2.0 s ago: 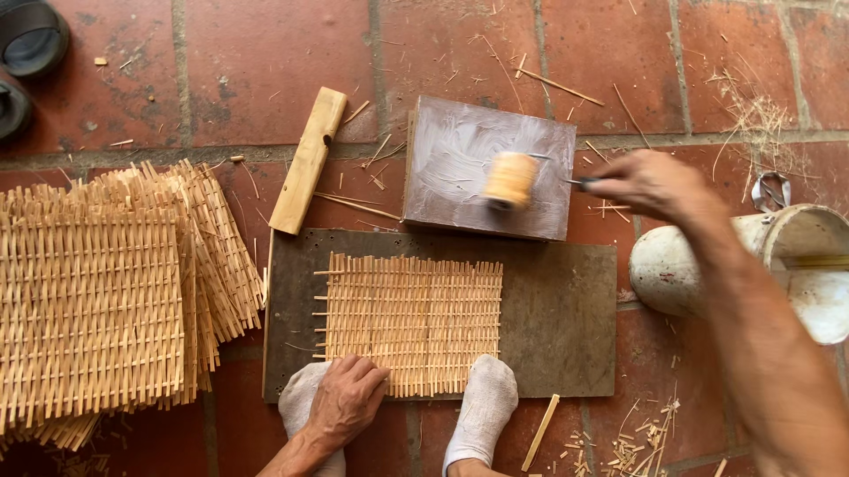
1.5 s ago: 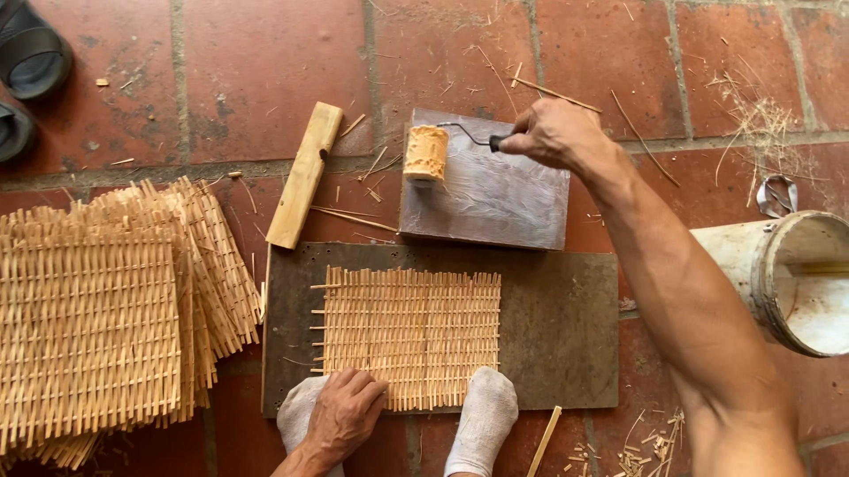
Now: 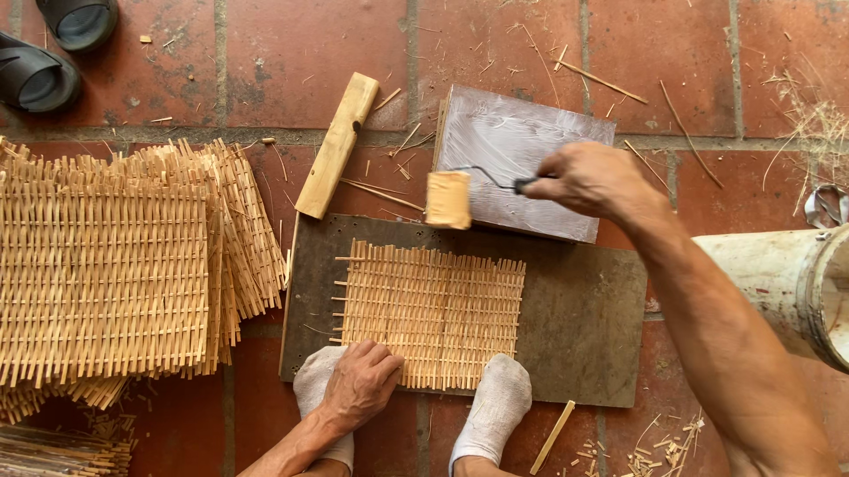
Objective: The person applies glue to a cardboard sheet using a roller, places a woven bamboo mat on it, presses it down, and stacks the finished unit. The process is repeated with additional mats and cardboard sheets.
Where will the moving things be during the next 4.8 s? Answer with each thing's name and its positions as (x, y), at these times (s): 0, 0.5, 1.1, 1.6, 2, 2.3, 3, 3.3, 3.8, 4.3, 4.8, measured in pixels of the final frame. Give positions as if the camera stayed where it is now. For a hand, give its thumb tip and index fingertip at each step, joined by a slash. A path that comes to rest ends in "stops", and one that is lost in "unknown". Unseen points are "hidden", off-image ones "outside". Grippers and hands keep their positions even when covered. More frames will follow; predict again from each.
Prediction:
glue roller with black handle: (455, 197) (488, 66) (456, 215) (518, 96) (487, 226) (534, 113) (597, 143) (580, 272) outside (838, 359) (821, 353)
left hand: (401, 368)/(397, 365) (398, 366)/(394, 363) (390, 367)/(387, 362) (397, 371)/(396, 364) (393, 370)/(392, 363) (392, 374)/(393, 365) (392, 378)/(392, 370) (392, 377)/(391, 370) (400, 386)/(401, 372) (391, 355)/(391, 344) (399, 177)/(399, 177)
right hand: (530, 196)/(545, 187) (543, 143)/(536, 147) (453, 301)/(454, 295) (521, 174)/(520, 177) (482, 304)/(484, 298) (526, 189)/(526, 190) (601, 224)/(596, 225) (590, 363)/(588, 351) (836, 453)/outside (796, 456)/(819, 447) (627, 223)/(615, 232)

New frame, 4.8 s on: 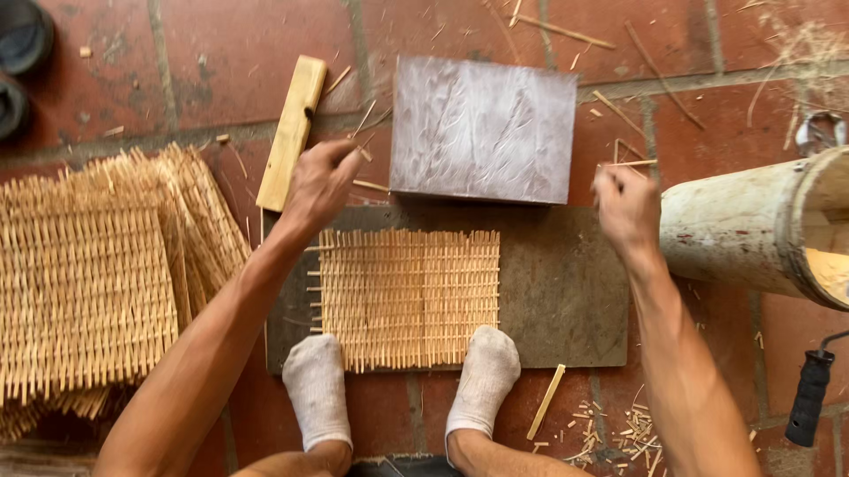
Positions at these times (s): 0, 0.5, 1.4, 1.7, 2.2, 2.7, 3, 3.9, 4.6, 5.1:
woven bamboo mat: (410, 298) (404, 318) (433, 200) (474, 137) (490, 134) (489, 135) (495, 132) (471, 200) (471, 206) (477, 201)
left hand: (353, 159)/(358, 161) (298, 322)/(295, 310) (301, 208)/(306, 198) (376, 127)/(377, 120) (405, 127)/(401, 121) (410, 134)/(403, 124) (415, 133)/(404, 119) (390, 203)/(383, 190) stops
right hand: (602, 178)/(592, 190) (488, 306)/(486, 296) (569, 247)/(571, 213) (578, 173)/(580, 157) (589, 163)/(589, 150) (582, 160)/(583, 155) (583, 154)/(585, 147) (557, 224)/(564, 216) (558, 231)/(563, 227) (558, 227)/(563, 222)

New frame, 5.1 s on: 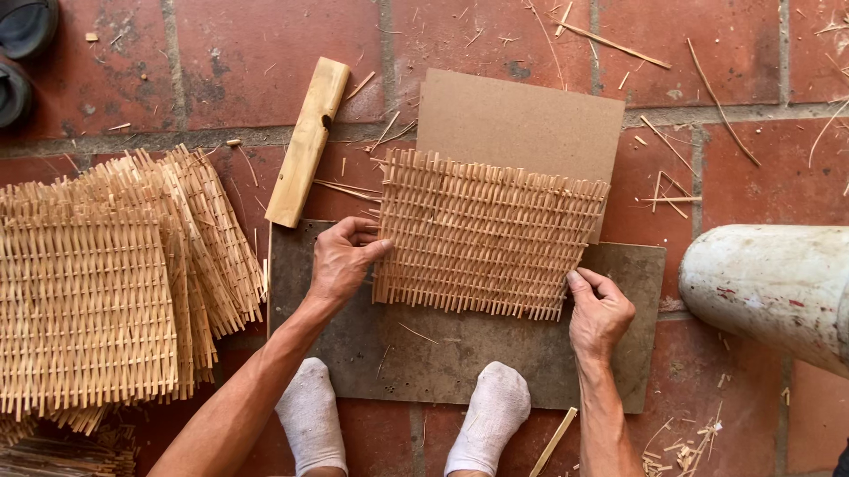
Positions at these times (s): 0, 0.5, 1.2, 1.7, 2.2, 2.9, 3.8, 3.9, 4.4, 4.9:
woven bamboo mat: (486, 236) (487, 232) (479, 241) (474, 251) (485, 253) (192, 221) outside outside outside outside
left hand: (388, 243)/(379, 227) (387, 238)/(379, 226) (385, 246)/(375, 232) (383, 256)/(376, 243) (389, 259)/(381, 244) (70, 363)/(61, 330) outside outside outside outside
right hand: (575, 273)/(580, 268) (572, 271)/(577, 267) (571, 279)/(575, 274) (569, 289)/(574, 281) (581, 286)/(586, 280) (349, 174)/(345, 152) outside outside outside outside

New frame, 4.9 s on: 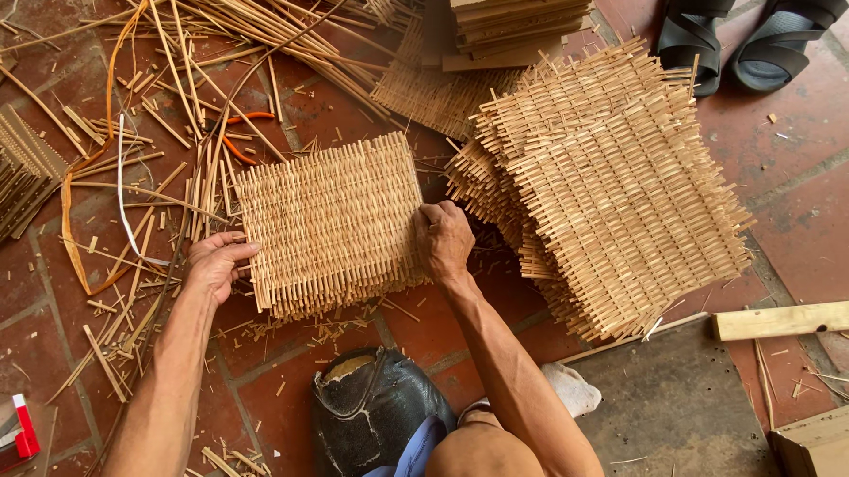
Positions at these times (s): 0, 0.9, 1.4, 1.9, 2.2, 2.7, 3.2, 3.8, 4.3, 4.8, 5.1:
left hand: (259, 244)/(248, 233) (258, 248)/(247, 237) (259, 246)/(246, 235) (260, 249)/(246, 237) (260, 248)/(247, 236) (263, 246)/(250, 234) (263, 248)/(250, 236) (267, 245)/(253, 232) (258, 237)/(246, 205) (365, 206)/(338, 164) (350, 205)/(309, 166)
right hand: (417, 209)/(422, 210) (440, 216)/(436, 213) (433, 245)/(431, 240) (451, 253)/(448, 247) (443, 258)/(439, 250) (435, 240)/(432, 240) (437, 242)/(432, 243) (403, 228)/(398, 216) (387, 222)/(385, 208) (378, 225)/(375, 196) (377, 222)/(376, 200)

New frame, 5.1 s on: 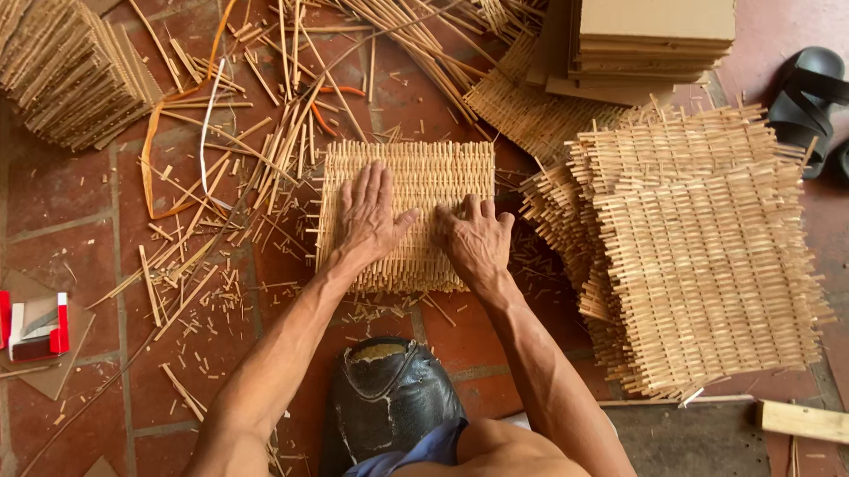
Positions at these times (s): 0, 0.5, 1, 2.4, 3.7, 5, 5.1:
left hand: (415, 208)/(385, 161) (421, 209)/(398, 168) (413, 202)/(411, 162) (430, 201)/(405, 156) (413, 226)/(395, 178) (414, 266)/(391, 210) (414, 267)/(392, 211)
right hand: (438, 232)/(443, 211) (442, 242)/(441, 214) (443, 192)/(443, 153) (440, 193)/(453, 155) (423, 223)/(450, 179) outside/(602, 471) outside

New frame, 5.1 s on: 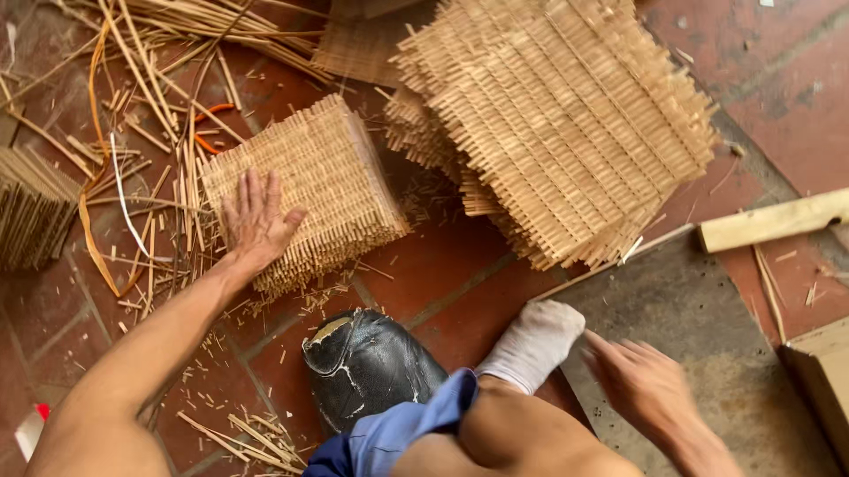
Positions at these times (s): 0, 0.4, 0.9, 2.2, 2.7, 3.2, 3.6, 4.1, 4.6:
woven bamboo mat: (573, 133) (573, 133) (573, 133) (538, 139) (532, 132) (545, 134) (647, 264) (621, 420) (631, 423)
short flat bamboo stick: hidden hidden outside hidden (645, 385) (616, 225) (763, 407) outside outside
left hand: (303, 208)/(271, 168) (305, 195)/(269, 179) (569, 429)/(564, 422) (520, 103)/(491, 90) (515, 102)/(486, 99) (510, 82)/(489, 101) (535, 178)/(539, 181) (567, 378)/(579, 361) outside/(650, 471)
right hand: (598, 368)/(597, 337) outside/(741, 467) outside unknown

